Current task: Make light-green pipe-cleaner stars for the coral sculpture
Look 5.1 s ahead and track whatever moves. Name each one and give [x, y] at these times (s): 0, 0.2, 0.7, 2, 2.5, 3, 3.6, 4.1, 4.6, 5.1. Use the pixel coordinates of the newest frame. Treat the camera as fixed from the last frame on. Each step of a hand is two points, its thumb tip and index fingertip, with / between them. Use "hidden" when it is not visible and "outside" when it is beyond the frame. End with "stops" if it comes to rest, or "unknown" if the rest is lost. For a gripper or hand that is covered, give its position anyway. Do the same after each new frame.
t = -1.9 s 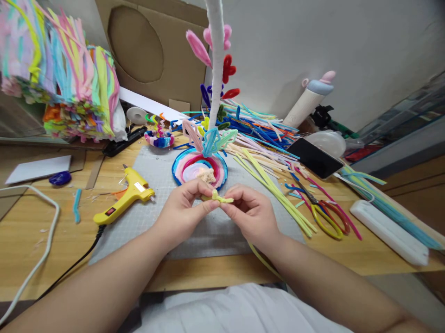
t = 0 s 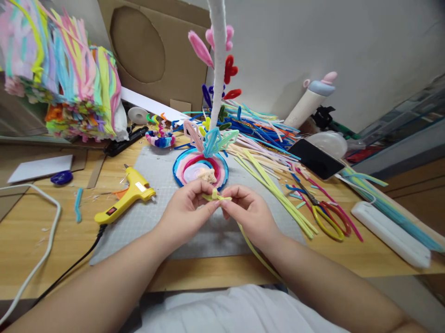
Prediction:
light-green pipe-cleaner star with long tail: [218, 197] [216, 196] [217, 196] [221, 205] [223, 207] [225, 209] [215, 197] [216, 199] [211, 191] [216, 204]
left hand: [226, 202]/[216, 198] [225, 202]/[215, 195] [226, 200]/[214, 197] [229, 211]/[217, 210] [228, 213]/[218, 211] [230, 214]/[221, 214] [223, 203]/[220, 200] [223, 206]/[218, 202] [220, 195]/[212, 191] [225, 212]/[221, 211]
right hand: [220, 201]/[224, 201] [219, 201]/[223, 201] [218, 201]/[226, 203] [227, 210]/[233, 224] [227, 213]/[242, 230] [230, 215]/[244, 234] [223, 203]/[224, 206] [224, 202]/[224, 203] [222, 208]/[223, 211] [228, 207]/[222, 207]

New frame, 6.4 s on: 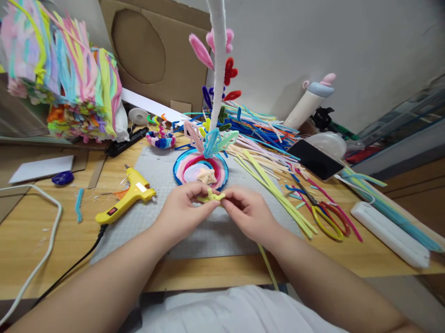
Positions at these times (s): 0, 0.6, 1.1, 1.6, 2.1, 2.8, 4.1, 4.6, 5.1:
light-green pipe-cleaner star with long tail: [213, 196] [214, 198] [210, 194] [217, 208] [215, 195] [215, 186] [222, 200] [218, 189] [226, 196]
left hand: [221, 202]/[219, 200] [219, 194]/[213, 198] [217, 191]/[208, 196] [222, 203]/[218, 209] [222, 195]/[210, 196] [226, 187]/[223, 188] [227, 196]/[226, 199] [221, 188]/[215, 188] [230, 193]/[227, 189]
right hand: [223, 202]/[219, 204] [225, 199]/[224, 203] [225, 209]/[219, 211] [230, 206]/[217, 206] [221, 201]/[219, 201] [225, 188]/[227, 193] [235, 200]/[225, 199] [223, 195]/[224, 197] [228, 191]/[231, 195]

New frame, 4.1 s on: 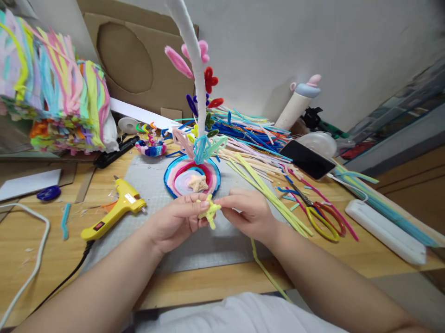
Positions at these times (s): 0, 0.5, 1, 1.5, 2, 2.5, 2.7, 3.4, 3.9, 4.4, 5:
light-green pipe-cleaner star with long tail: [210, 209] [207, 198] [215, 205] [217, 209] [211, 205] [208, 199] [207, 197] [206, 209] [211, 208] [211, 205] [209, 204]
left hand: [215, 205]/[214, 208] [209, 197]/[204, 196] [217, 202]/[215, 198] [216, 200]/[216, 194] [224, 209]/[216, 202] [213, 200]/[207, 200] [210, 197]/[205, 196] [217, 213]/[209, 213] [212, 204]/[208, 206] [221, 211]/[216, 202] [212, 198]/[208, 205]
right hand: [224, 208]/[213, 208] [212, 203]/[213, 205] [217, 200]/[221, 203] [219, 200]/[224, 204] [213, 203]/[218, 206] [221, 198]/[224, 201] [218, 201]/[222, 203] [218, 219]/[213, 220] [217, 216]/[222, 215] [216, 204]/[223, 206] [219, 202]/[218, 201]

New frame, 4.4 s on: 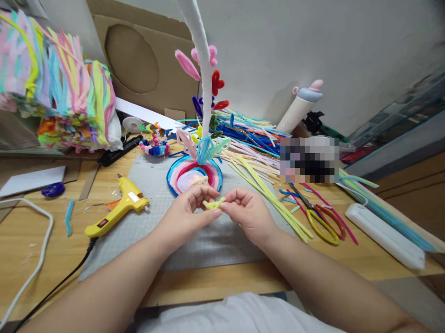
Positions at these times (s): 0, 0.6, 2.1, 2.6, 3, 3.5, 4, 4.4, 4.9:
light-green pipe-cleaner star with long tail: [213, 204] [212, 203] [222, 229] [215, 204] [211, 202] [205, 197] [206, 208] [217, 224] [212, 203]
left hand: [223, 211]/[219, 201] [215, 198]/[211, 205] [230, 229]/[218, 215] [222, 207]/[199, 202] [223, 208]/[206, 200] [217, 199]/[210, 204] [216, 214]/[212, 218] [225, 231]/[221, 228] [222, 207]/[215, 207]
right hand: [218, 204]/[226, 206] [222, 202]/[221, 201] [223, 216]/[221, 214] [224, 209]/[222, 213] [222, 198]/[224, 205] [218, 205]/[225, 205] [225, 212]/[220, 214] [221, 216]/[222, 216] [220, 207]/[222, 208]

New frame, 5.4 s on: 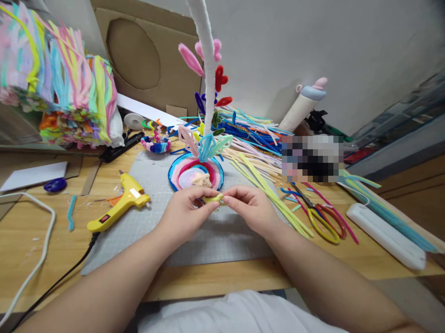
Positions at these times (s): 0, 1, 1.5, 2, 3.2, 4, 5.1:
left hand: [221, 202]/[221, 197] [219, 196]/[215, 195] [222, 199]/[215, 195] [220, 209]/[217, 208] [224, 206]/[214, 204] [220, 197]/[214, 202] [219, 198]/[212, 201]
right hand: [221, 199]/[221, 202] [218, 201]/[219, 202] [221, 197]/[225, 201] [226, 210]/[222, 215] [219, 203]/[226, 206] [217, 204]/[223, 207] [219, 204]/[221, 207]

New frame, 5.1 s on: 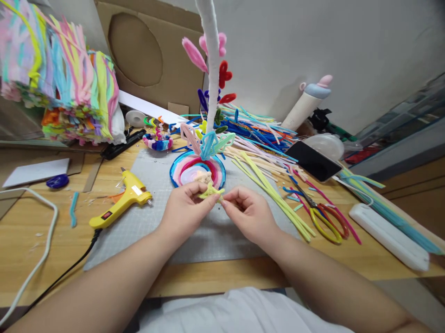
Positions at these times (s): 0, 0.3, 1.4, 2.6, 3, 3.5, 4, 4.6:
light-green pipe-cleaner star with long tail: [212, 191] [216, 204] [217, 196] [209, 198] [220, 213] [215, 198] [213, 203] [219, 198]
left hand: [222, 196]/[214, 199] [226, 213]/[221, 217] [227, 200]/[218, 200] [223, 203]/[214, 205] [228, 222]/[223, 218] [226, 205]/[212, 202] [223, 207]/[222, 203] [222, 196]/[214, 197]
right hand: [221, 202]/[223, 205] [230, 208]/[224, 210] [223, 199]/[223, 200] [228, 206]/[221, 208] [223, 209]/[225, 207] [223, 202]/[223, 203] [217, 203]/[220, 206] [225, 202]/[227, 199]

